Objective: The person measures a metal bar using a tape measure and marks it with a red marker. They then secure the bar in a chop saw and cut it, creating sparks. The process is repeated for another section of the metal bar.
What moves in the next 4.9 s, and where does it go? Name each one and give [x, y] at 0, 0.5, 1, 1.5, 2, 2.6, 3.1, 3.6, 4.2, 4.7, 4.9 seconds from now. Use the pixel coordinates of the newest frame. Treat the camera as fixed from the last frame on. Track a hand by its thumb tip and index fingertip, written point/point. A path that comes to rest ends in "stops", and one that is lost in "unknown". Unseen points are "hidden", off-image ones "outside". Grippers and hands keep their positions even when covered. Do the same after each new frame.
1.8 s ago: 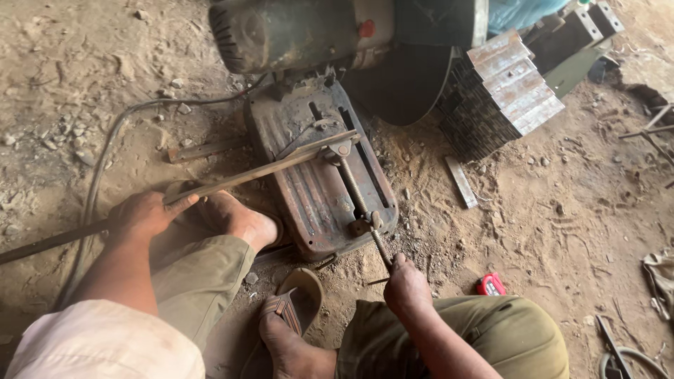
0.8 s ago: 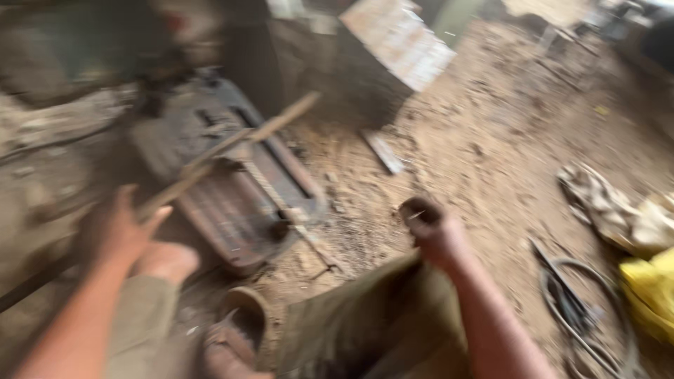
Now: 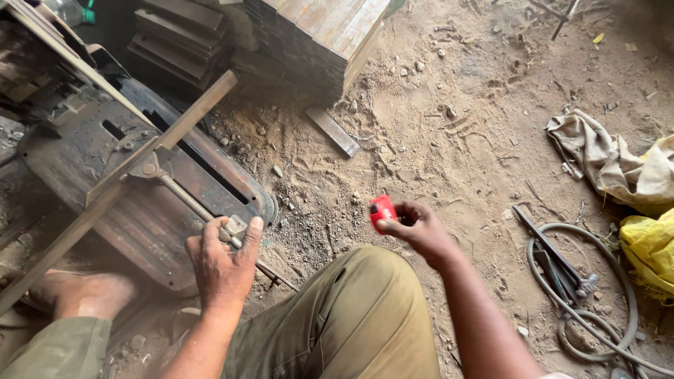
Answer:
red tape measure: [382, 213] [305, 231] [303, 237] [301, 243] [299, 248] [253, 287] [159, 223] [143, 181] [136, 187] [143, 185] [142, 184]
small white chalk stick: hidden [408, 219] [409, 225] hidden hidden hidden hidden hidden hidden [177, 162] [179, 162]
left hand: [262, 228]/[229, 219] [288, 252]/[261, 228] [331, 256]/[332, 249] [335, 271]/[324, 258] [286, 224]/[308, 226] [220, 267]/[249, 257] [169, 222]/[163, 223] [141, 174]/[130, 177] [138, 197]/[121, 198] stops
right hand: [383, 224]/[386, 216] [406, 223]/[414, 223] [414, 228]/[418, 228] [395, 215]/[384, 214] [318, 208]/[315, 200] [269, 266]/[269, 265] [266, 139]/[266, 140] [249, 95]/[255, 99] [190, 151]/[192, 152] [179, 164]/[181, 166] [182, 164]/[182, 166]

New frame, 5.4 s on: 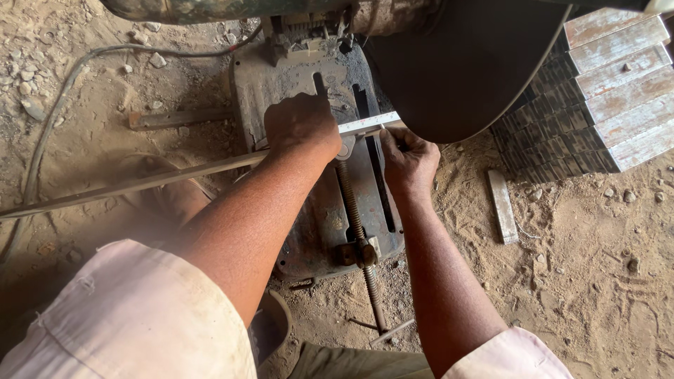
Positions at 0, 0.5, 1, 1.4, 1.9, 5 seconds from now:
red tape measure: [340, 128] [338, 127] [331, 127] [323, 226] [402, 307] [483, 320]
small white chalk stick: [383, 127] hidden hidden hidden hidden [494, 300]
chop saw with green blade guard: [374, 15] [374, 15] [374, 15] [374, 15] [374, 15] [467, 28]
left hand: [331, 138]/[311, 127] [331, 140]/[312, 128] [328, 142]/[309, 129] [365, 237]/[329, 212] [338, 259]/[326, 251] [179, 126]/[196, 138]
right hand: [384, 133]/[383, 134] [394, 156]/[393, 164] [428, 240]/[423, 235] [442, 276]/[481, 235] [400, 369]/[424, 302] [367, 162]/[383, 134]

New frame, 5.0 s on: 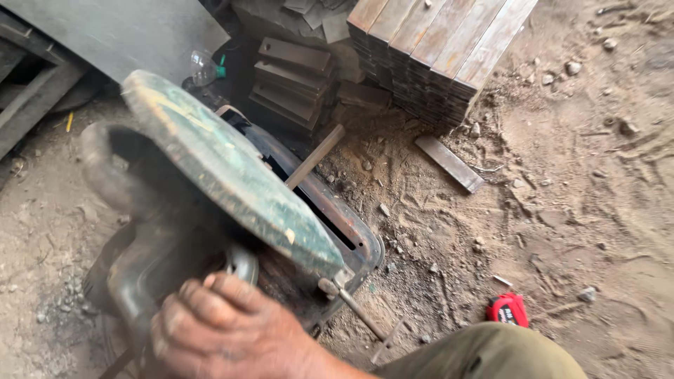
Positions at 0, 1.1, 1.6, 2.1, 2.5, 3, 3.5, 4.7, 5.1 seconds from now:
chop saw with green blade guard: [190, 205] [75, 338] [99, 316] [104, 316] [104, 317] [102, 315] [106, 314] [94, 320] [32, 347]
vise screw with T-handle: [345, 297] [345, 297] [344, 290] [344, 301] [344, 309] [349, 288] [361, 269] [345, 279] [312, 289]
left hand: [82, 368]/[126, 345] outside outside outside outside outside outside outside outside
right hand: [180, 344]/[171, 324] [395, 378]/[388, 363] [366, 363]/[363, 363] [364, 373]/[359, 374] outside/[364, 376] [388, 328]/[399, 320] [405, 312]/[422, 314] [361, 289]/[369, 308] [325, 341]/[361, 319]

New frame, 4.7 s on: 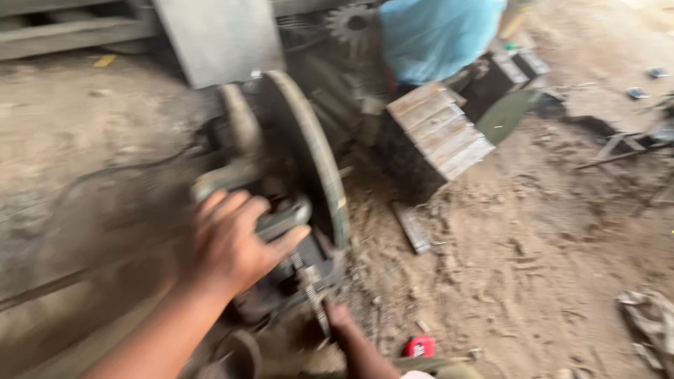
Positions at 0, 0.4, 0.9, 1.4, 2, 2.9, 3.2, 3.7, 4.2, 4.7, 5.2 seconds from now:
chop saw with green blade guard: [263, 179] [241, 175] [228, 147] [230, 128] [229, 125] [229, 125] [229, 125] [227, 97] [242, 157] [247, 176] [246, 172]
vise screw with T-handle: [310, 290] [296, 276] [288, 277] [292, 281] [290, 287] [281, 293] [284, 289] [314, 287] stops
left hand: [301, 231]/[263, 214] [269, 203]/[243, 208] [221, 154]/[194, 137] [215, 129]/[164, 86] [324, 330]/[302, 335] [316, 330]/[305, 336] [325, 329]/[297, 336] [208, 27]/[179, 31] [293, 196]/[242, 184] [303, 222]/[271, 202] [309, 213]/[281, 195]
right hand: [324, 296]/[323, 318] [304, 306]/[325, 310] [302, 328]/[312, 341] [304, 332]/[313, 348] [306, 330]/[307, 346] [296, 344]/[298, 350] [293, 336]/[279, 338] [366, 274]/[366, 276] [392, 216]/[386, 225] [393, 212]/[387, 220] [387, 216]/[382, 225]

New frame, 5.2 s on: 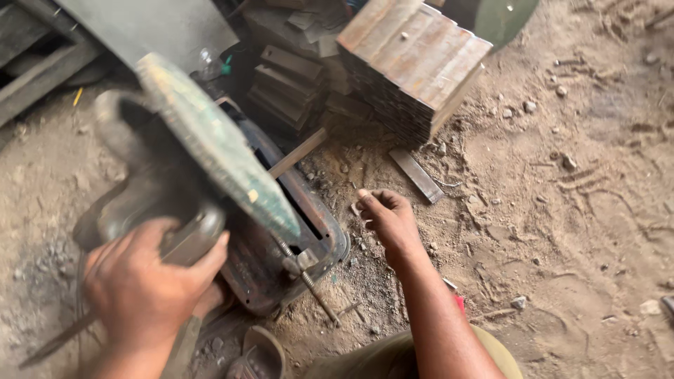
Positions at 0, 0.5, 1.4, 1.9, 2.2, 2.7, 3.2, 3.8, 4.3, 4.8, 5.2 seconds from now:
chop saw with green blade guard: [179, 179] [178, 194] [147, 143] [112, 126] stops
left hand: [217, 236]/[174, 226] [199, 276]/[156, 241] [116, 273]/outside outside/[98, 345] outside/[144, 358] outside/[153, 348] outside/[154, 350] outside/[155, 346] outside/[156, 356] outside/[153, 347] outside/[152, 349]
right hand: [363, 193]/[361, 203] [321, 256]/[330, 250] [278, 372]/[300, 369] [283, 372]/[307, 370] outside/[306, 377] [290, 368]/[310, 366] [286, 368]/[305, 357] stops

